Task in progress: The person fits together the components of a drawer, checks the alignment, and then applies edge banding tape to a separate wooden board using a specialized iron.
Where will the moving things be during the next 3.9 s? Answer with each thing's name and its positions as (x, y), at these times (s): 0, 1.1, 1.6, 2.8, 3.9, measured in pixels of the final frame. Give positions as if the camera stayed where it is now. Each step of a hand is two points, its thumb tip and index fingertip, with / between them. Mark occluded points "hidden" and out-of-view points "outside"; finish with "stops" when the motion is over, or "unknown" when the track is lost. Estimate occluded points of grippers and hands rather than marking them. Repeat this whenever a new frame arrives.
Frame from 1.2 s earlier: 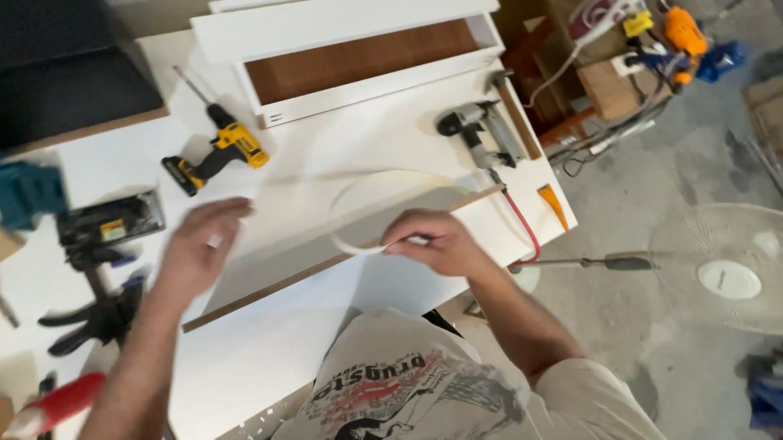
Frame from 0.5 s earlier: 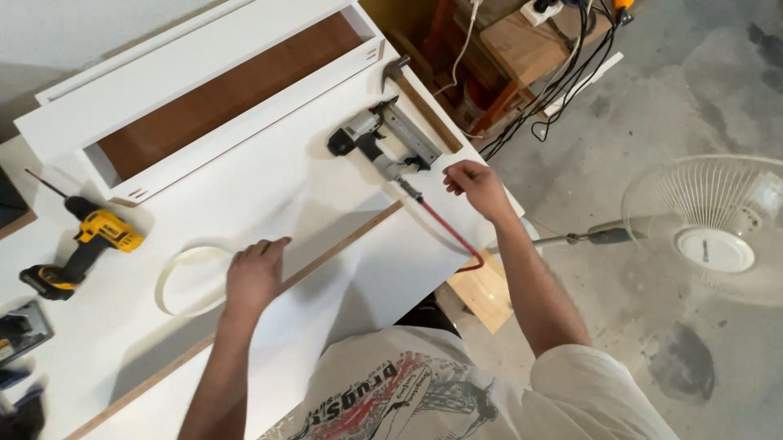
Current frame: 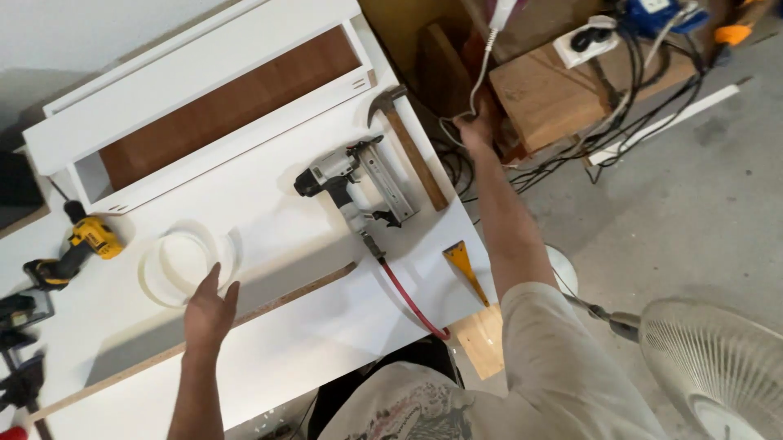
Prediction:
iron's grey-white power cord with plug: (465, 116) (547, 193) (536, 186) (549, 177) (538, 180)
left hand: (234, 285)/(218, 265) (457, 292)/(458, 279) (429, 303)/(429, 290) (422, 298)/(422, 286) (415, 290)/(413, 275)
right hand: (455, 113)/(486, 98) (671, 20)/(685, 23) outside outside outside

